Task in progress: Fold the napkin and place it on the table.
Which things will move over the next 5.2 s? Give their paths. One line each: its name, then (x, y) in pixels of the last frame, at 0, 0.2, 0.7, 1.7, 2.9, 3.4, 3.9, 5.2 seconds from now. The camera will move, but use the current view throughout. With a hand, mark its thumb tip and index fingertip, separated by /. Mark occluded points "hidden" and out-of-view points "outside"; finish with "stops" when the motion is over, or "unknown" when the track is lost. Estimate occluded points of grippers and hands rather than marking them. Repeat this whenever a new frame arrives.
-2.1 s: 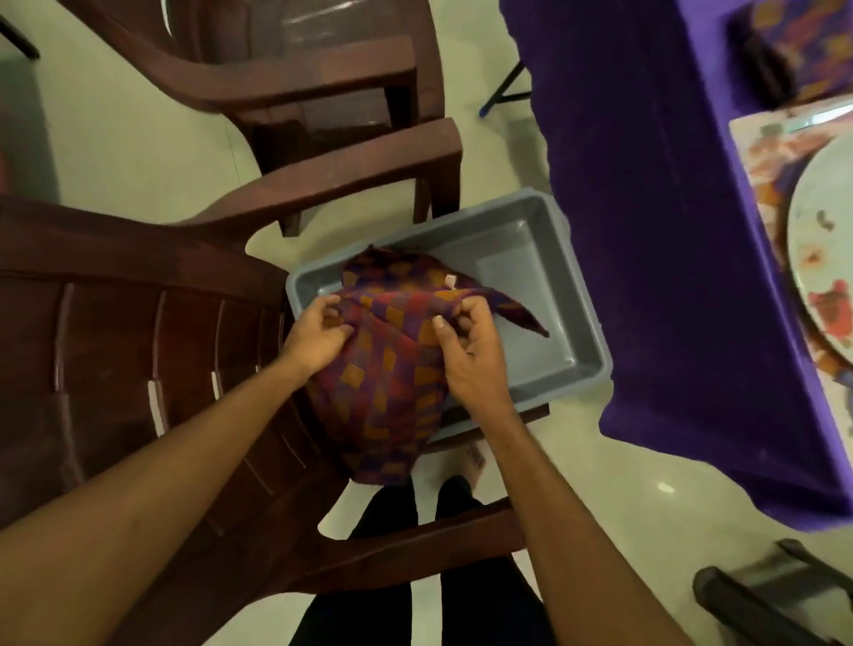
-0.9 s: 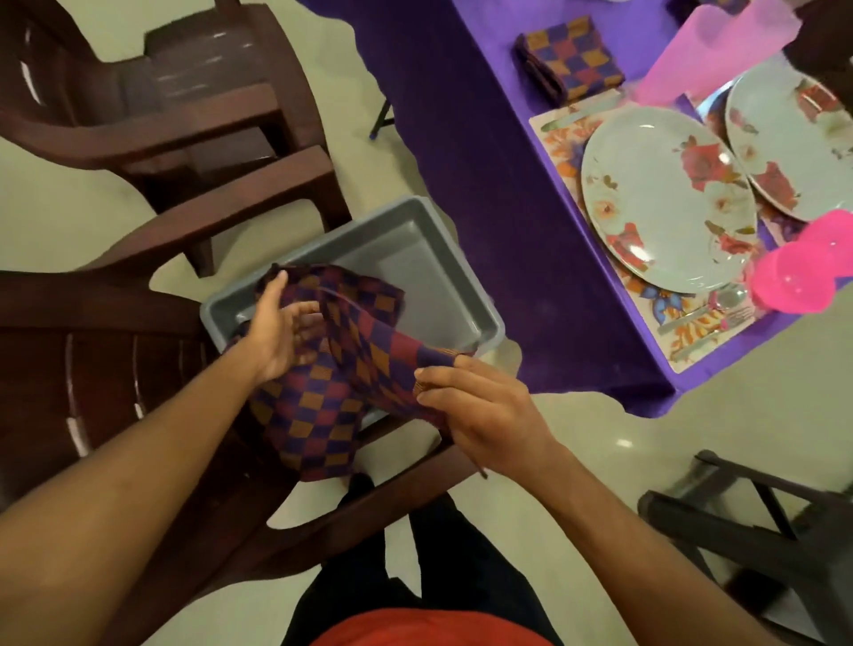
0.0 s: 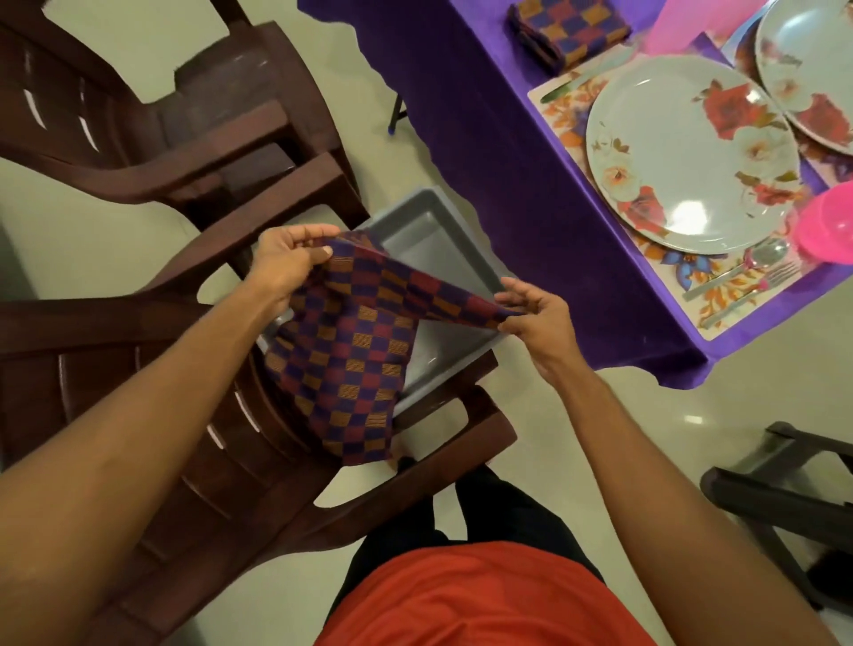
purple and orange checkered napkin: (393, 284) (389, 272) (415, 255) (425, 226) (403, 286) (373, 269) (366, 270) (414, 322)
left hand: (325, 255)/(336, 237) (314, 241)/(323, 228) (300, 197)/(303, 198) (310, 182)/(328, 159) (333, 258)/(338, 271) (379, 291)/(388, 286) (377, 278)/(388, 294) (372, 308)/(377, 302)
right hand: (501, 333)/(501, 286) (484, 302)/(484, 289) (520, 221)/(517, 214) (543, 187)/(531, 210) (465, 239)/(458, 232) (385, 284)/(372, 277) (377, 315)/(366, 299) (439, 317)/(453, 313)

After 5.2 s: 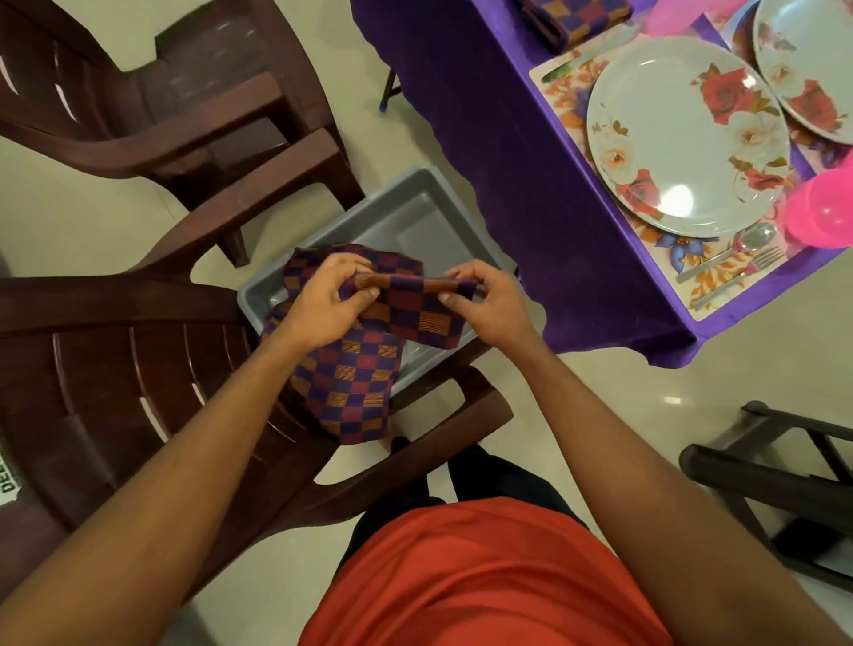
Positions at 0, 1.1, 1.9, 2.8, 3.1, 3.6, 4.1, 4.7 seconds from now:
purple and orange checkered napkin: (416, 301) (375, 299) outside outside outside outside outside outside
left hand: (374, 288)/(379, 281) (348, 317)/(318, 261) outside outside outside outside outside outside
right hand: (440, 296)/(454, 293) (429, 308)/(415, 256) outside outside outside outside outside outside

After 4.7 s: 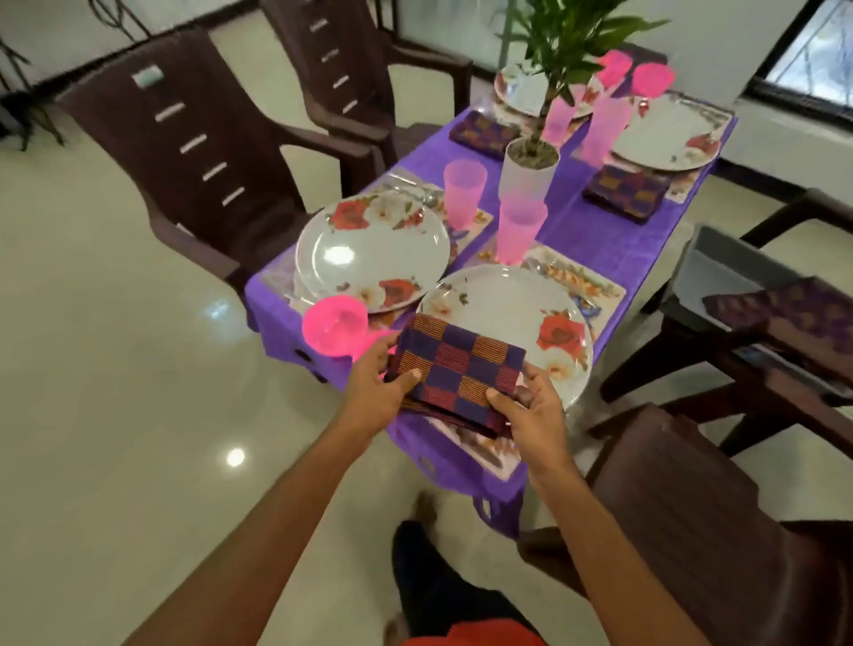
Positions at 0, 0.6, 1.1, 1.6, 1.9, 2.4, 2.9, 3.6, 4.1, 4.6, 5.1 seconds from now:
purple and orange checkered napkin: (454, 373) (449, 155) (449, 142) (449, 176) (449, 178) (448, 173) (453, 167) stops
left hand: (416, 376)/(411, 338) (416, 140)/(416, 119) (425, 136)/(424, 128) (431, 159)/(428, 151) (430, 160)/(427, 151) (432, 154)/(425, 138) (495, 151)/(501, 149) (708, 359)/(713, 359) (732, 319)/(738, 319) (719, 310)/(705, 315) (720, 304)/(710, 309)
right hand: (487, 392)/(506, 362) (476, 157)/(480, 130) (468, 135)/(477, 118) (467, 172)/(474, 162) (467, 176)/(474, 164) (465, 159)/(476, 149) (510, 151)/(523, 161) (771, 403)/(771, 414) (817, 343)/(812, 339) (730, 318)/(744, 311) (726, 318)/(731, 317)

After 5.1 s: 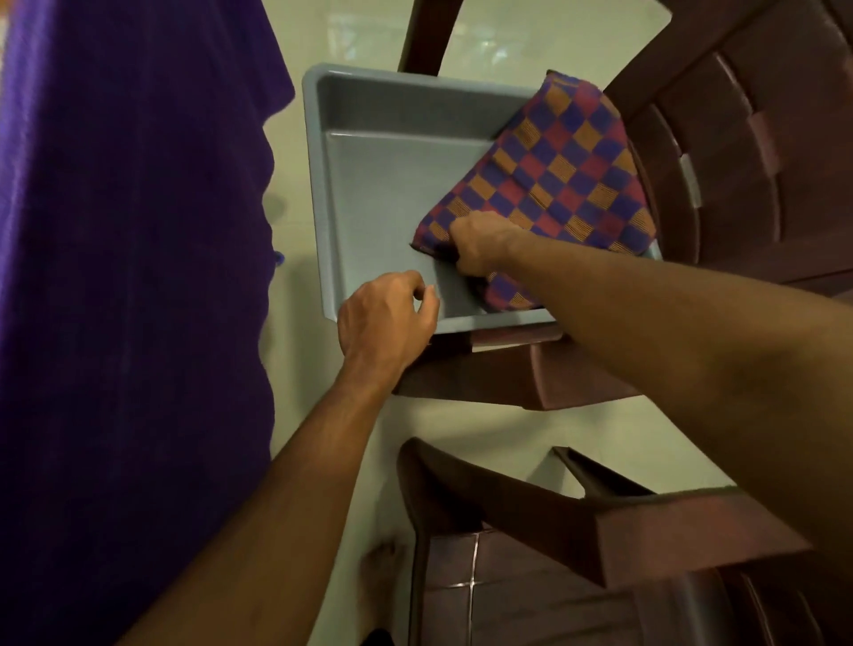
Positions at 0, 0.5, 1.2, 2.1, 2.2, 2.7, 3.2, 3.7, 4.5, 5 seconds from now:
purple and orange checkered napkin: (549, 180) (543, 102) outside hidden hidden hidden hidden outside outside outside
left hand: (429, 281)/(421, 292) (422, 221)/(445, 255) outside unknown
right hand: (458, 264)/(463, 251) (573, 158)/(560, 145) outside outside outside unknown

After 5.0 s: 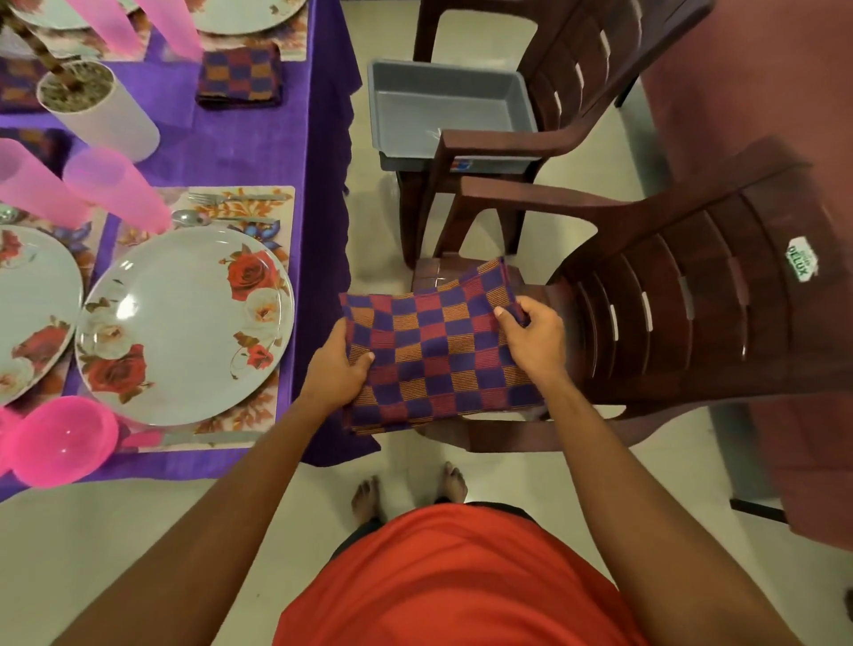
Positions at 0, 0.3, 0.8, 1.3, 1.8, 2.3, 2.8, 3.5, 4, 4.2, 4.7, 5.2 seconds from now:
purple and orange checkered napkin: (433, 353) (416, 351) (394, 352) (390, 351) (392, 347) (376, 348) (387, 367) (374, 367) (306, 304) (293, 257) (241, 144) (242, 159)
left hand: (372, 354)/(363, 323) (401, 339)/(396, 302) (391, 333)/(401, 316) (386, 337)/(406, 328) (377, 333)/(393, 331) (338, 326)/(326, 317) (362, 382)/(358, 345) (320, 337)/(309, 327) (260, 287)/(263, 270) (251, 244)/(263, 233) (223, 149)/(212, 127) (221, 165)/(211, 142)
right hand: (501, 305)/(499, 306) (438, 321)/(430, 311) (399, 331)/(384, 337) (387, 342)/(379, 319) (434, 343)/(443, 322) (413, 343)/(433, 302) (426, 362)/(423, 350) (417, 332)/(405, 329) (344, 310)/(349, 266) (325, 264)/(321, 228) (264, 150)/(269, 123) (255, 158)/(263, 134)

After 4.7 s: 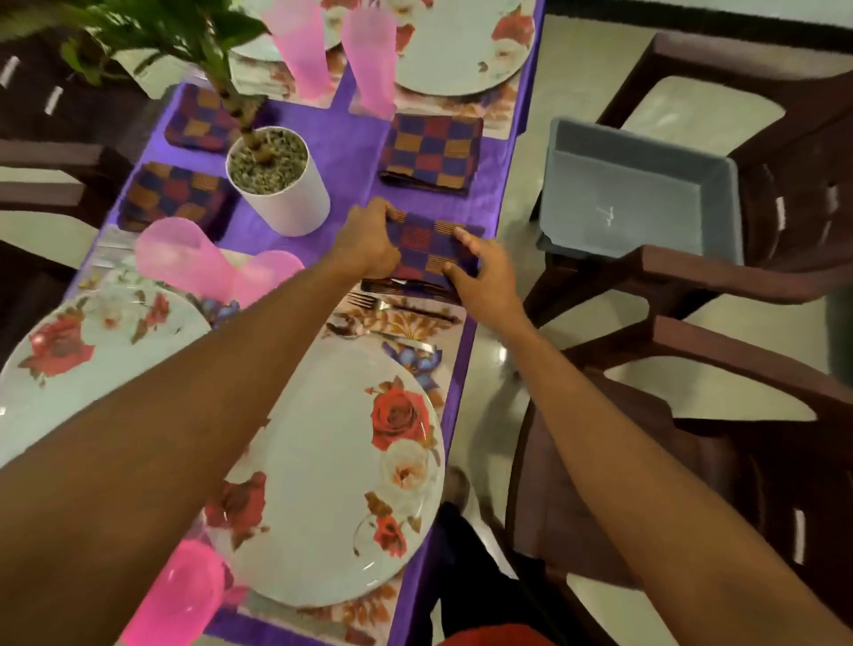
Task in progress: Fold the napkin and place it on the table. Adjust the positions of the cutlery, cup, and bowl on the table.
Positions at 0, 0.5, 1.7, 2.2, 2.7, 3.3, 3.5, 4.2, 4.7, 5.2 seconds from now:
purple and orange checkered napkin: (422, 253) (413, 257) (416, 254) (399, 264) stops
steel table knife: (304, 623) (304, 623) (304, 623) (304, 623) (304, 623) (299, 599) (309, 594) (317, 602) (362, 610) (362, 610)
left hand: (400, 253)/(393, 221) (386, 256)/(381, 226) (403, 271)/(396, 248) (297, 428)/(312, 418) (138, 633)/(142, 593) outside outside/(265, 641) outside/(276, 640) (68, 639)/(58, 618) (64, 592)/(63, 558)
right hand: (447, 266)/(459, 231) (430, 264)/(443, 231) (433, 268)/(448, 241) (427, 420)/(423, 410) (305, 633)/(311, 609) (301, 629)/(305, 613) (315, 629)/(322, 610) outside/(317, 622) (195, 624)/outside (200, 631)/(215, 610)

